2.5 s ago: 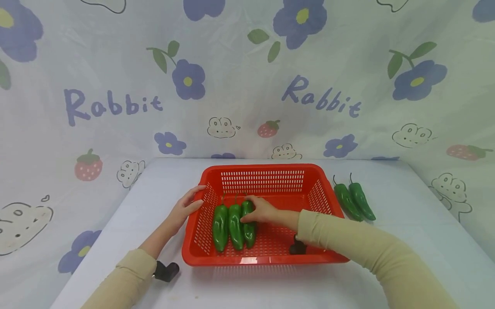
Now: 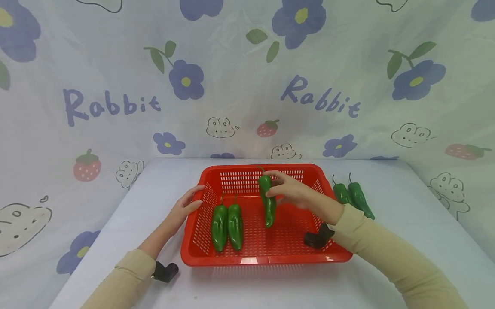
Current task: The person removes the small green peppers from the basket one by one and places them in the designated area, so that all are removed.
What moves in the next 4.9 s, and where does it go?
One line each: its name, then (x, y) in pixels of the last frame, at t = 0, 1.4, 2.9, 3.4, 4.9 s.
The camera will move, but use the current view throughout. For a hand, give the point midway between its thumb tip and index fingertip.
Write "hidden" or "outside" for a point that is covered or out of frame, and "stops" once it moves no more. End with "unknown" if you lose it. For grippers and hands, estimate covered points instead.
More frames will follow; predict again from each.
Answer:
small green pepper: (268, 200) (291, 182) (323, 177) (336, 183) (365, 187)
right hand: (257, 184) (283, 165) (317, 161) (329, 166) (358, 171)

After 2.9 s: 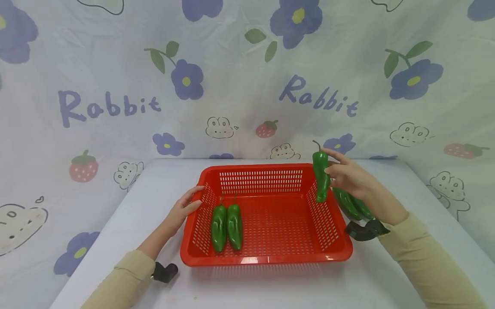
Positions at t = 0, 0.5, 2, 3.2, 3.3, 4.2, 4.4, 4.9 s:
small green pepper: (322, 176) (335, 182) (364, 186) (376, 191) (376, 191) (375, 198) stops
right hand: (315, 160) (328, 165) (357, 169) (367, 178) (367, 179) (365, 188) stops

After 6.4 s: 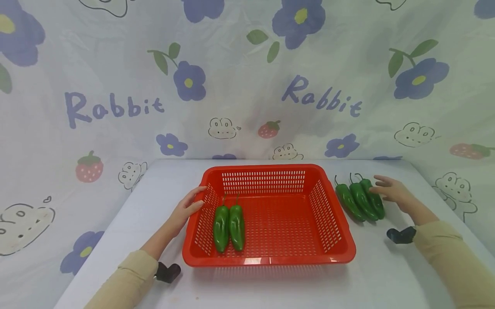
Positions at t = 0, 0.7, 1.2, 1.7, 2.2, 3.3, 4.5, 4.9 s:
right hand: (366, 183) (358, 163) (342, 151) (313, 153) (287, 161) (248, 192) (232, 210) (230, 214)

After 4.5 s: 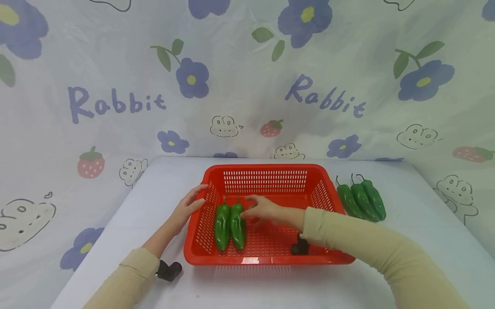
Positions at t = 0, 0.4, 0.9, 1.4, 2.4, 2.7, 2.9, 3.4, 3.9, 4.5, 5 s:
small green pepper: (238, 227) (238, 227) (238, 227) (239, 226) (246, 221) (247, 217) (249, 211) (251, 202) (258, 193) (270, 186) (282, 181)
right hand: (234, 209) (232, 213) (227, 214) (227, 215) (230, 212) (232, 208) (234, 201) (236, 189) (244, 180) (257, 171) (271, 166)

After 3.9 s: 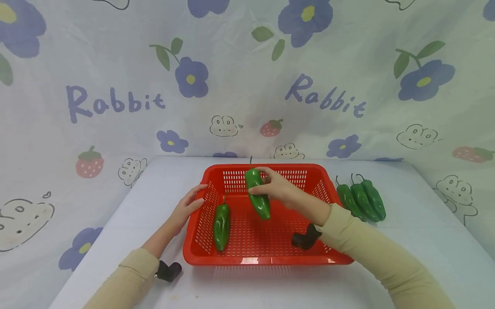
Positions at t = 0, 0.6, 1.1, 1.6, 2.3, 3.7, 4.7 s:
small green pepper: (258, 193) (270, 186) (282, 181) (296, 175) (316, 172) (361, 183) (386, 189)
right hand: (243, 180) (257, 171) (271, 166) (286, 161) (308, 157) (352, 168) (379, 176)

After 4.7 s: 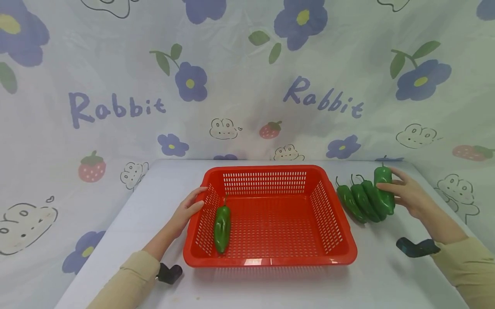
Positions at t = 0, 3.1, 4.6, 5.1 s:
small green pepper: (384, 189) (389, 199) stops
left hand: (196, 195) (196, 213) stops

